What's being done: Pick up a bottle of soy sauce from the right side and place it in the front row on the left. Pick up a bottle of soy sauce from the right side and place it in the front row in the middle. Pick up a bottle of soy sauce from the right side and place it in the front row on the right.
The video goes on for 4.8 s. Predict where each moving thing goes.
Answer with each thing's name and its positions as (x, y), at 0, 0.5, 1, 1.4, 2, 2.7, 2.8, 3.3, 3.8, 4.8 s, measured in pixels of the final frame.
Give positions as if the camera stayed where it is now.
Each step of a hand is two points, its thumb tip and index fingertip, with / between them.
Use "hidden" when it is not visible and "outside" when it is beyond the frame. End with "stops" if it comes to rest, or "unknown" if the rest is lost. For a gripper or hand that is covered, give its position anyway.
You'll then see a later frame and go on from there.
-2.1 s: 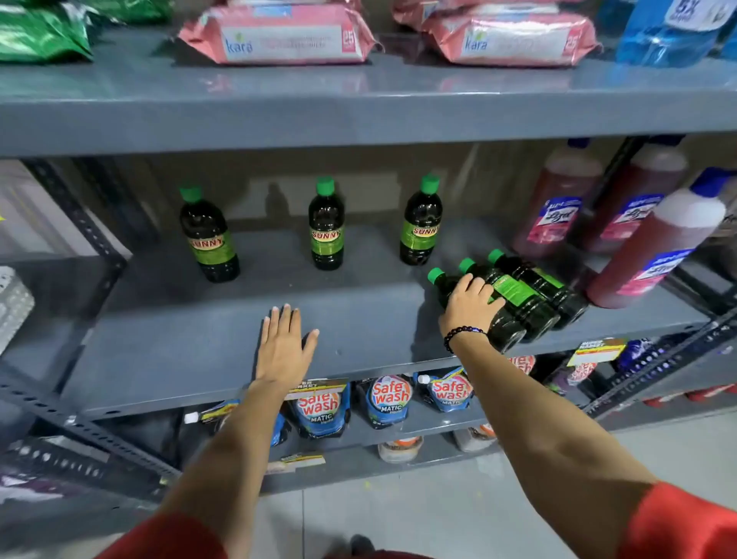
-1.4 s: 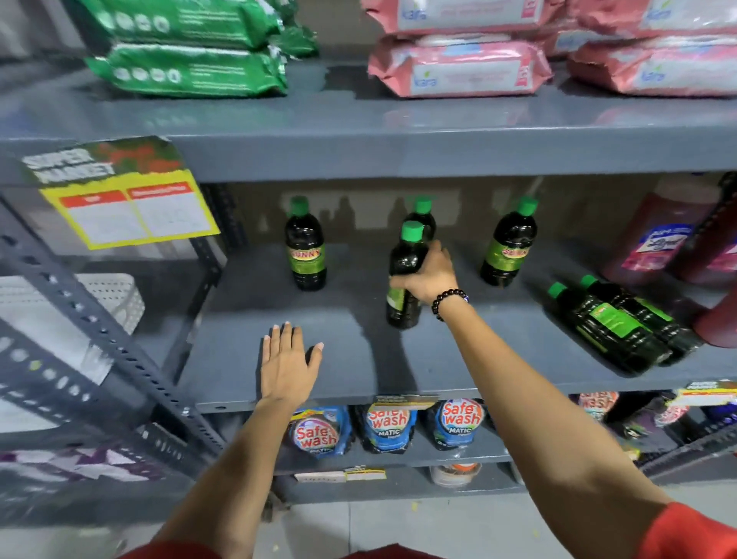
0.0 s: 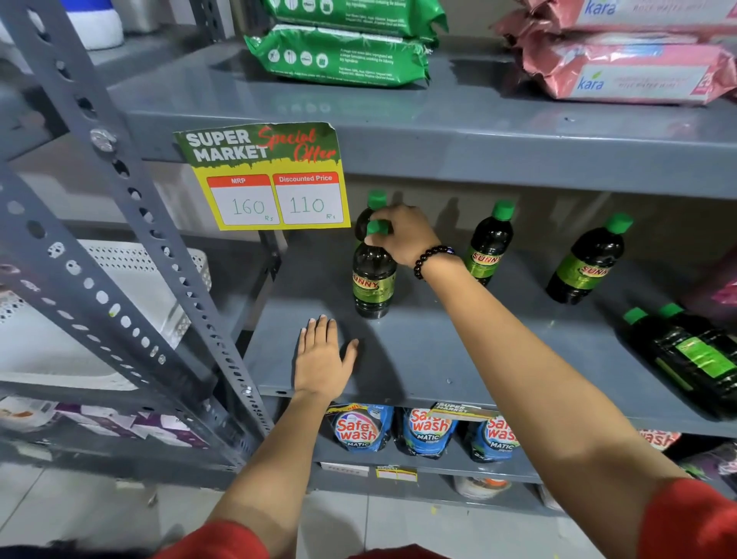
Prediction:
dark soy sauce bottle with green cap: (690, 361) (690, 361) (690, 361) (692, 363) (549, 287) (492, 278) stops
dark soy sauce bottle with green cap: (709, 334) (709, 334) (709, 334) (709, 334) (709, 334) (709, 334) (709, 334) (709, 334) (709, 334) (727, 360)
left hand: (352, 339)/(329, 317) (354, 340)/(330, 319) (437, 347)/(413, 324) (453, 342)/(431, 317) (456, 339)/(431, 317) (456, 338)/(432, 313) (456, 338)/(433, 314) (454, 340)/(432, 316) (458, 339)/(434, 316) (556, 363)/(525, 345)
right hand: (369, 237)/(370, 221) (373, 243)/(370, 214) (553, 288)/(561, 271) (673, 343)/(690, 325) (542, 290)/(560, 270) (497, 240)/(505, 229) (510, 242)/(503, 228) (515, 248)/(510, 227) (516, 247)/(508, 224) (703, 365)/(730, 329)

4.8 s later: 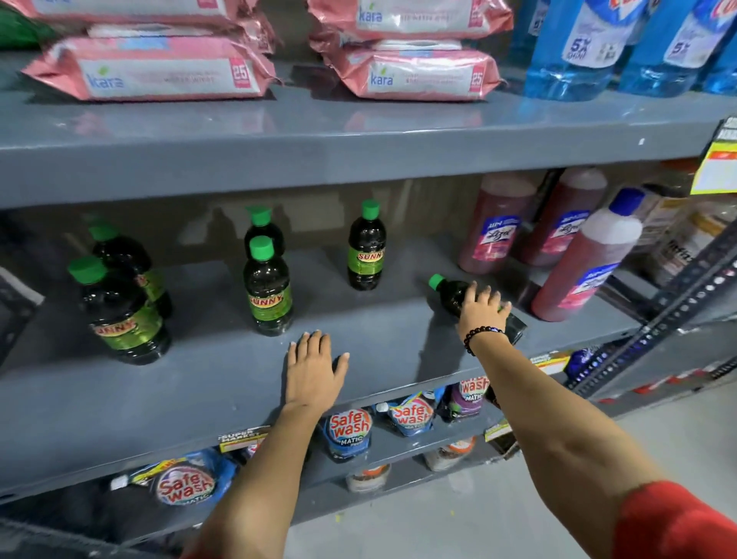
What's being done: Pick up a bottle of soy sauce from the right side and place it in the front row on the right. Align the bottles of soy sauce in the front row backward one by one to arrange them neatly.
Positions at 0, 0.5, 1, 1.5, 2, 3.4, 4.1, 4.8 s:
dark soy sauce bottle with green cap: (268, 289) (268, 289) (268, 289) (268, 289) (268, 289) (268, 289) (268, 289) (274, 315)
dark soy sauce bottle with green cap: (479, 309) (398, 276) (382, 275) (372, 275) (370, 275) (404, 322) stops
left hand: (344, 353)/(323, 343) (343, 353)/(324, 345) (343, 351)/(324, 342) (343, 352)/(324, 336) (343, 354)/(324, 337) (341, 355)/(323, 337) (215, 368)/(201, 354) (193, 378)/(185, 369)
right hand: (466, 318)/(479, 282) (392, 291)/(398, 259) (367, 244)/(389, 234) (373, 244)/(373, 219) (376, 242)/(374, 224) (388, 355)/(404, 337) (256, 328)/(292, 311) (252, 342)/(282, 321)

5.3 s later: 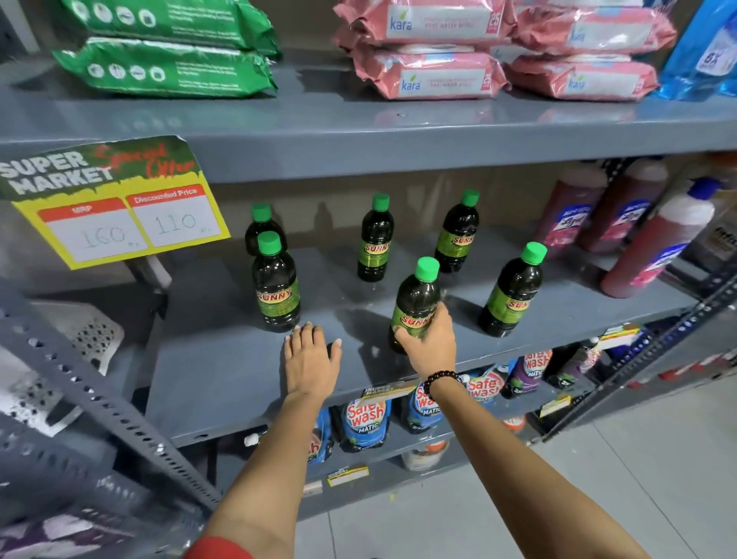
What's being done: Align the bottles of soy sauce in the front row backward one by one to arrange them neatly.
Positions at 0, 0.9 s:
left hand: (334, 342)/(315, 330) (240, 361)/(216, 345)
right hand: (394, 330)/(422, 306) (255, 304)/(296, 280)

